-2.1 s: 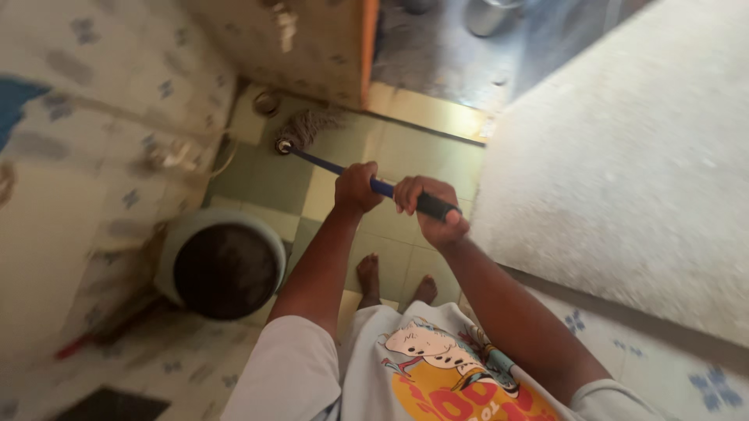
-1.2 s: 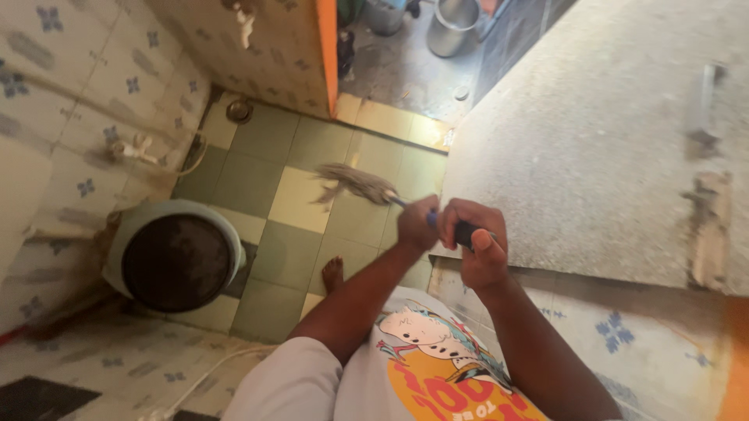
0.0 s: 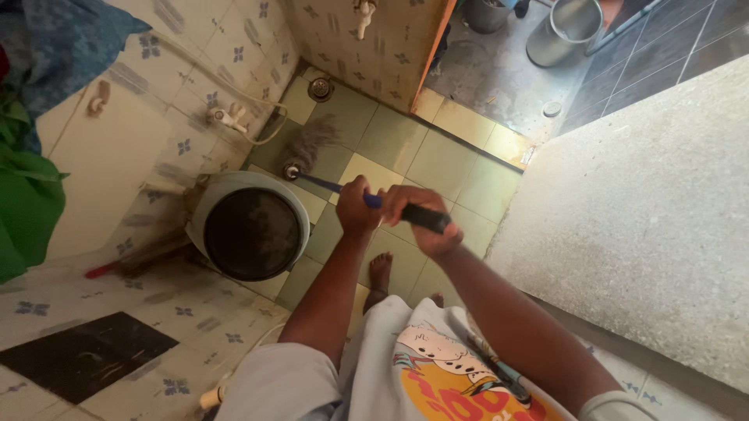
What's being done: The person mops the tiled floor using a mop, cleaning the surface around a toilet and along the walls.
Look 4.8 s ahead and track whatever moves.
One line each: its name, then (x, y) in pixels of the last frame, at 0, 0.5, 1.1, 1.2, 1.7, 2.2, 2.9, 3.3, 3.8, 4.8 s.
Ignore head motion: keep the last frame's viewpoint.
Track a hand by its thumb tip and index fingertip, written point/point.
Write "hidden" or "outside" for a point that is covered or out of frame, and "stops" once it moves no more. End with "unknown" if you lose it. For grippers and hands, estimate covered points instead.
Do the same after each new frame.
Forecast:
string mop with blue handle: (335, 188) (441, 219) (579, 298) (571, 290) (436, 184) (328, 174) (601, 323) (472, 280) (305, 200) (493, 253)
left hand: (383, 189)/(367, 194) (469, 223)/(456, 228) (619, 336)/(610, 323) (608, 331)/(593, 318) (483, 208)/(474, 203) (385, 169)/(374, 171) (590, 321)/(576, 309) (536, 288)/(520, 280) (366, 207)/(349, 199) (521, 273)/(512, 260)
right hand: (458, 227)/(400, 225) (601, 318)/(516, 287) outside/(710, 382) outside/(697, 387) (635, 252)/(549, 226) (474, 161)/(410, 173) outside/(696, 352) outside/(647, 310) (441, 214)/(391, 221) (602, 387)/(558, 347)

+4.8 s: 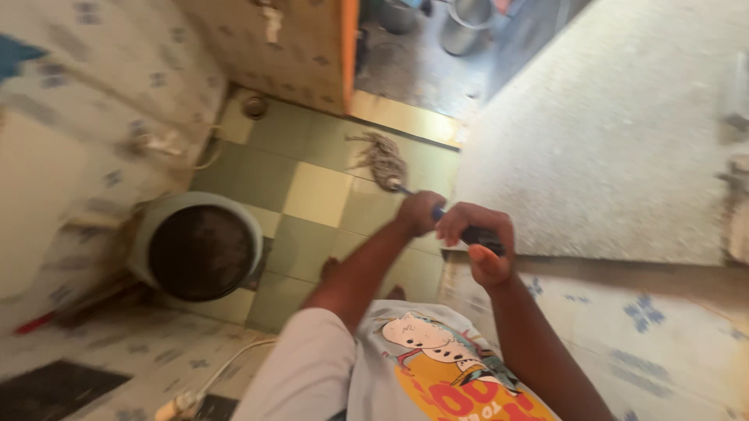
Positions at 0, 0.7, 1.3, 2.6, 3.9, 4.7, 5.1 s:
string mop with blue handle: (408, 194) (242, 156) (342, 169) (310, 135) (471, 229) (255, 149) (227, 188)
left hand: (450, 219)/(442, 210) (310, 172)/(296, 172) (393, 172)/(373, 183) (378, 155)/(358, 157) (500, 259)/(495, 251) (317, 179)/(307, 174) (296, 194)/(283, 196)
right hand: (478, 249)/(458, 245) (342, 165)/(300, 157) (434, 211)/(397, 200) (434, 171)/(387, 157) (577, 330)/(524, 288) (345, 183)/(315, 178) (325, 194)/(294, 197)

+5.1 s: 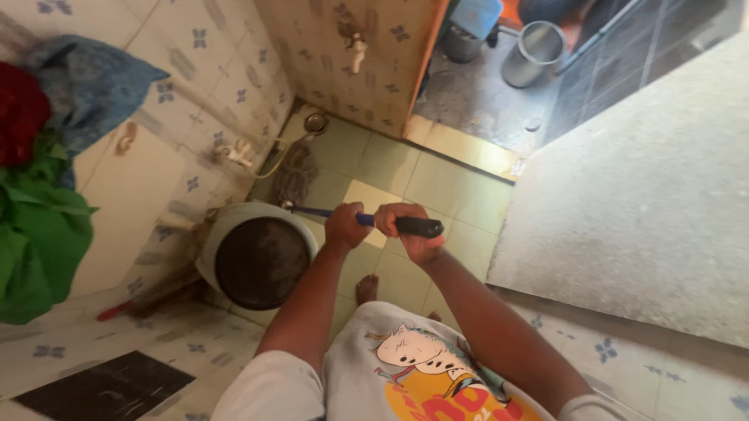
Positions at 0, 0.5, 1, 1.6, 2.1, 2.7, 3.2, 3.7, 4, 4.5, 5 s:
string mop with blue handle: (325, 213) (500, 243) (428, 227) (328, 211) (386, 170) (398, 184) (412, 266) (454, 265) (452, 204) (411, 136) (421, 205)
left hand: (375, 220)/(361, 220) (523, 259)/(514, 253) (465, 249)/(457, 237) (378, 217)/(370, 212) (447, 144)/(427, 138) (430, 130)/(422, 147) (411, 199)/(403, 212) (409, 213)/(418, 231) (412, 156)/(419, 172) (410, 111)/(403, 120) (397, 149)/(393, 158)
right hand: (447, 242)/(399, 234) (638, 348)/(562, 307) (595, 278)/(528, 288) (428, 213)/(414, 197) (500, 127)/(483, 121) (487, 82)/(468, 87) (435, 141)/(419, 164) (465, 148)/(448, 167) (441, 37)/(467, 72) (477, 72)/(472, 88) (480, 30)/(452, 95)

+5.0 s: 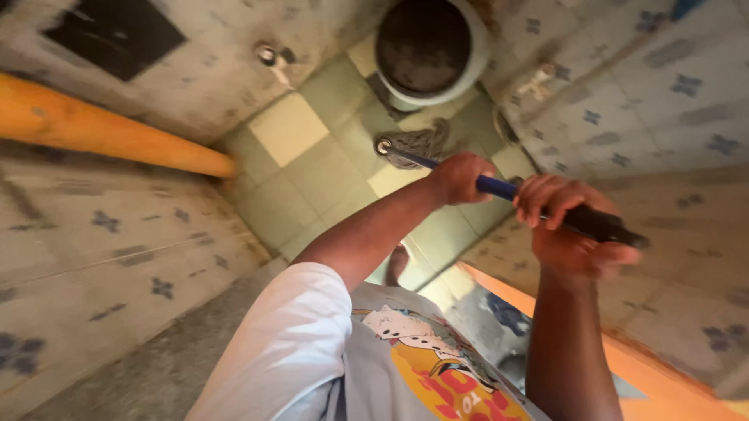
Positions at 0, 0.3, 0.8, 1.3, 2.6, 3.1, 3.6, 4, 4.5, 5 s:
string mop with blue handle: (428, 165) (318, 174) (251, 275) (449, 236) (252, 223) (399, 237) (523, 252) (408, 194) (249, 263) (426, 249)
left hand: (488, 193)/(481, 186) (391, 187)/(373, 179) (302, 234)/(295, 250) (472, 242)/(455, 236) (325, 188)/(305, 190) (437, 218)/(423, 222) (550, 284)/(538, 273) (450, 207)/(443, 199) (309, 222)/(294, 221) (456, 232)/(440, 236)
right hand: (637, 265)/(549, 226) (437, 245)/(389, 220) (356, 343)/(324, 298) (530, 381)/(498, 317) (395, 223)/(333, 212) (530, 374)/(463, 297) outside/(628, 361) (563, 299)/(506, 258) (337, 304)/(317, 279) (568, 387)/(511, 321)

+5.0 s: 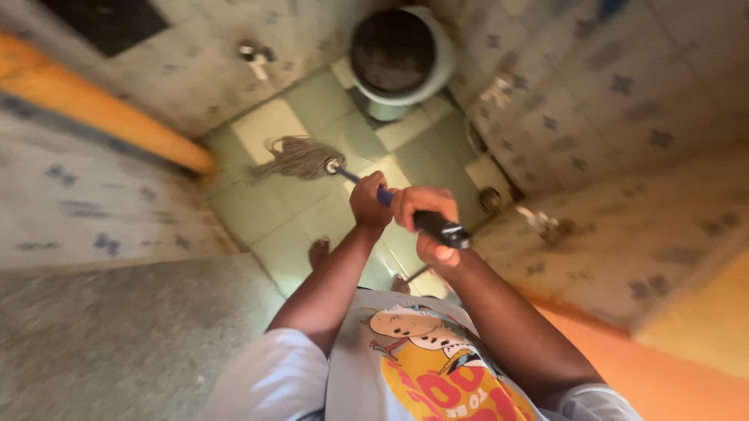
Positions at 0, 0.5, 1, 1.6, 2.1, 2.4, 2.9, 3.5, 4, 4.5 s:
string mop with blue handle: (355, 179) (424, 192) (239, 108) (230, 193) (398, 153) (408, 179) (241, 152) (205, 224) (327, 132) (247, 139)
left hand: (398, 188)/(383, 191) (462, 241)/(458, 232) (289, 114)/(284, 112) (273, 165)/(271, 167) (445, 183)/(436, 179) (472, 224)/(464, 219) (289, 156)/(278, 154) (249, 229)/(250, 224) (372, 160)/(359, 155) (309, 160)/(300, 155)
right hand: (446, 252)/(417, 225) (486, 234)/(496, 250) (204, 83)/(231, 85) (200, 206)/(226, 183) (413, 170)/(429, 177) (477, 208)/(488, 212) (211, 149)/(236, 151) (228, 307)/(228, 282) (327, 190)/(342, 183) (287, 174)/(306, 168)

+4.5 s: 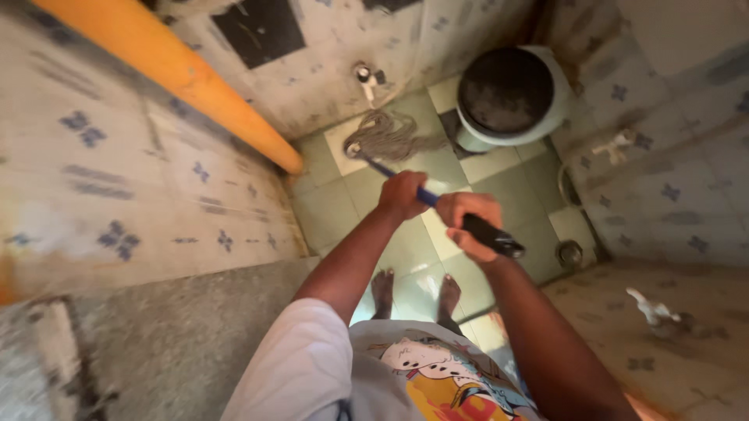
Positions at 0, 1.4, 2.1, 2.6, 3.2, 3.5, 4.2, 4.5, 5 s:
string mop with blue handle: (389, 174) (549, 254) (489, 233) (506, 288) (543, 245) (548, 221) (608, 155) (547, 148) (585, 132)
left hand: (427, 196)/(420, 190) (567, 290)/(564, 282) (472, 223)/(471, 213) (520, 289)/(508, 285) (511, 244)/(514, 245) (522, 228)/(507, 237) (610, 220)/(580, 213) (519, 241)/(494, 225) (578, 252)/(553, 243)
right hand: (451, 232)/(467, 227) (594, 326)/(610, 329) (490, 272)/(506, 262) (504, 339)/(521, 334) (494, 287)/(506, 280) (485, 249)/(501, 241) (544, 166)/(558, 169) (493, 173)/(499, 189) (548, 157)/(554, 165)

